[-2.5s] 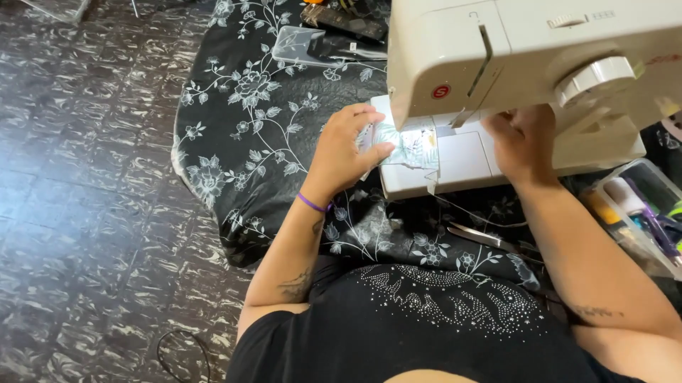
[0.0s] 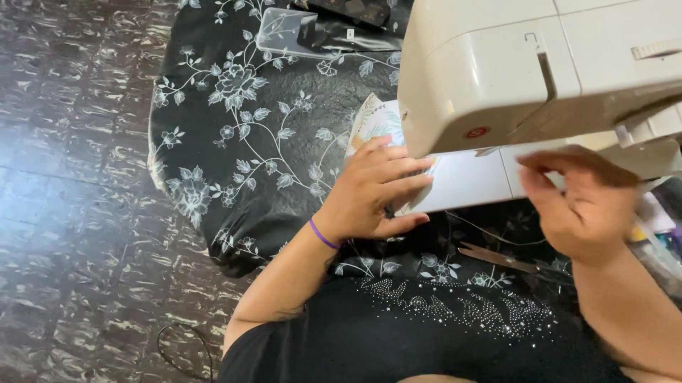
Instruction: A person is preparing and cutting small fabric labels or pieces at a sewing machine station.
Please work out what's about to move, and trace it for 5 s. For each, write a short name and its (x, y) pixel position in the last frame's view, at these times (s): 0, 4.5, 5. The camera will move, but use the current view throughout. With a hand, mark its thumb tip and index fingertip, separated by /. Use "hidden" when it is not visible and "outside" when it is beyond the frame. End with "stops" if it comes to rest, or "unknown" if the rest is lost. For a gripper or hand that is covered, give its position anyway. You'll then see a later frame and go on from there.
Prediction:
large leaf-print fabric piece: (375, 126) (313, 195) (309, 191)
left hand: (431, 217)/(430, 181) (338, 219)/(318, 233) (353, 216)/(343, 193)

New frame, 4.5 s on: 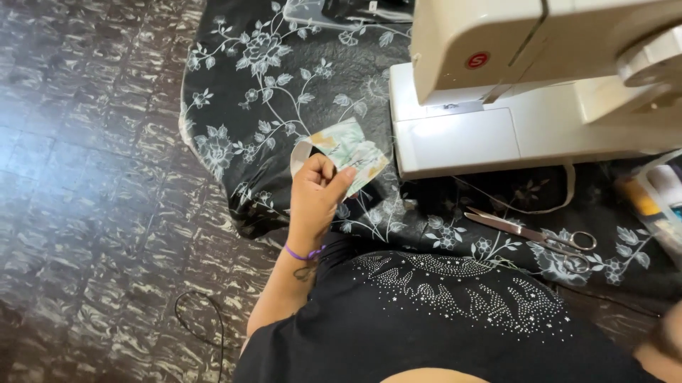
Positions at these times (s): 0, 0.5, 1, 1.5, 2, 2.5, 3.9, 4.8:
metal scissors: (531, 234) (531, 234) (526, 249) (487, 237) (417, 191) (412, 189) (414, 217) (408, 229)
small rounded pleated fabric piece: (363, 162) (367, 158) (369, 157) (377, 159) (373, 159) (376, 164) (362, 196) (363, 210)
large leaf-print fabric piece: (328, 144) (325, 138) (328, 145) (338, 135) (346, 130) (351, 132) (358, 152) (370, 157)
left hand: (350, 168)/(331, 181) (365, 163)/(357, 143) (368, 165)/(358, 138) (375, 166)/(361, 130) (385, 163)/(365, 124) (381, 169)/(363, 132) (373, 201)/(358, 154) (378, 216)/(362, 156)

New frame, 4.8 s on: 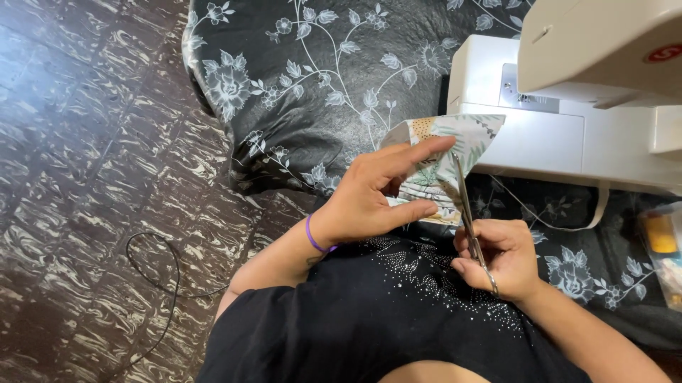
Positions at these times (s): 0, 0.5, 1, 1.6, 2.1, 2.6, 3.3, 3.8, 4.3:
metal scissors: (470, 227) (471, 229) (466, 235) (468, 234) (462, 239) (468, 236) (456, 227) (455, 224) (456, 230)
small rounded pleated fabric piece: (426, 196) (429, 201) (418, 210) (430, 211) (419, 218) (422, 204) (419, 209) (420, 214) (416, 214)
large leaf-print fabric piece: (453, 136) (463, 145) (465, 163) (479, 164) (476, 178) (478, 163) (470, 153) (467, 157) (464, 161)
left hand: (439, 205)/(447, 133) (443, 214)/(452, 135) (427, 220)/(463, 151) (435, 217)/(480, 159) (422, 229)/(479, 170) (427, 216)/(455, 118) (435, 207)/(427, 194) (440, 213)/(430, 203) (437, 208)/(427, 207)
right hand: (445, 260)/(462, 254) (452, 260)/(465, 261) (459, 272)/(474, 271) (455, 276)/(473, 271) (456, 278)/(478, 277) (460, 271)/(475, 267) (440, 273)/(454, 258) (443, 261)/(453, 253) (448, 261)/(458, 259)

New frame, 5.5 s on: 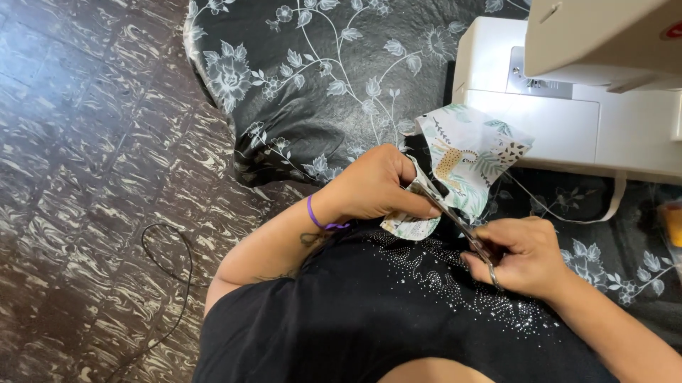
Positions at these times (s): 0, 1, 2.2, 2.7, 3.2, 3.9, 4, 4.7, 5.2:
metal scissors: (458, 222) (457, 226) (465, 223) (465, 222) (461, 219) (462, 220) (462, 219) (487, 212) (487, 224)
small rounded pleated fabric piece: (413, 217) (411, 225) (432, 228) (430, 228) (430, 229) (430, 231) (430, 233) (408, 119) (376, 72)
large leaf-print fabric piece: (467, 152) (467, 165) (443, 159) (440, 159) (464, 201) stops
left hand: (437, 214)/(416, 215) (430, 223)/(428, 225) (439, 201)/(448, 201) (440, 201)/(445, 203) (437, 201)/(444, 201) (440, 207)/(444, 209) (438, 209)/(440, 211) (395, 120)/(390, 106) (375, 89)/(358, 76)
right hand: (462, 255)/(473, 244) (462, 271)/(474, 243) (449, 261)/(460, 248) (448, 260)/(462, 250) (447, 257)/(463, 249) (448, 276)/(462, 252) (447, 278)/(461, 252) (478, 257)/(500, 221) (488, 262)/(528, 257)

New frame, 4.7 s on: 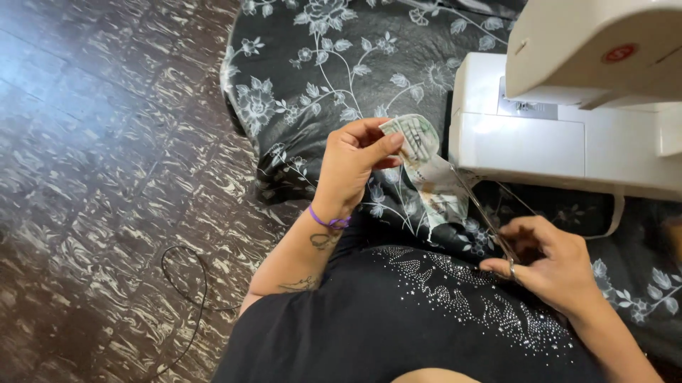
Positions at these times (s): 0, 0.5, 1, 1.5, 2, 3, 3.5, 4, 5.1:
metal scissors: (490, 226) (491, 238) (486, 232) (527, 233) stops
small rounded pleated fabric piece: (411, 138) (384, 100) (406, 123) (442, 172) (442, 182) (376, 116) (379, 113) (374, 112) (432, 190)
left hand: (399, 137)/(395, 127) (382, 114)/(368, 104) (406, 135)/(404, 120) (404, 171)/(411, 184) (411, 149)/(418, 137) (346, 140)/(364, 129) (384, 150)/(389, 130) (377, 111)/(375, 88) (418, 175)/(417, 176)
right hand: (483, 269)/(504, 234) (494, 275)/(533, 270) (514, 274)/(515, 258) (486, 194)/(473, 192) (472, 178)/(459, 192) (491, 206)/(490, 199) (502, 217)/(502, 210) (512, 254)/(514, 227) (432, 198)/(435, 202)

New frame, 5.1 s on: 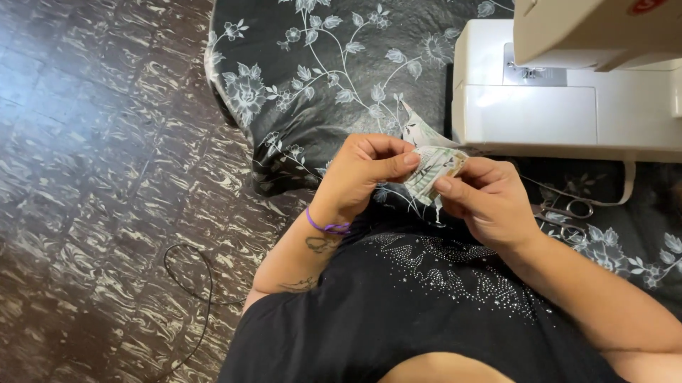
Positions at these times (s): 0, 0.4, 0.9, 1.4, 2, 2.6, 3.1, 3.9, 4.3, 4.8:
metal scissors: (538, 210) (538, 210) (538, 210) (538, 210) (538, 210) (499, 197) (547, 189) (576, 202) stops
small rounded pleated fabric piece: (435, 171) (429, 168) (431, 165) (433, 169) (439, 166) (363, 101) stops
large leaf-print fabric piece: (426, 138) (426, 138) (426, 138) (426, 138) (426, 138) (426, 138) (473, 162) (464, 143) (436, 136) (380, 131)
left hand: (419, 156)/(418, 157) (412, 153)/(412, 156) (421, 163)/(418, 158) (411, 159)/(413, 164) (419, 162)/(415, 158) (383, 119)/(375, 100) (434, 149)/(429, 148) (403, 140)/(396, 137) (386, 134)/(381, 130) (360, 130)/(364, 123)
right hand: (434, 180)/(437, 183) (430, 176)/(427, 173) (430, 168)/(432, 170) (432, 172)/(431, 169) (433, 165)/(441, 173) (484, 200)/(488, 185) (523, 194)/(535, 182) (496, 186)/(495, 164) (467, 174)/(472, 158) (403, 185)/(396, 180)

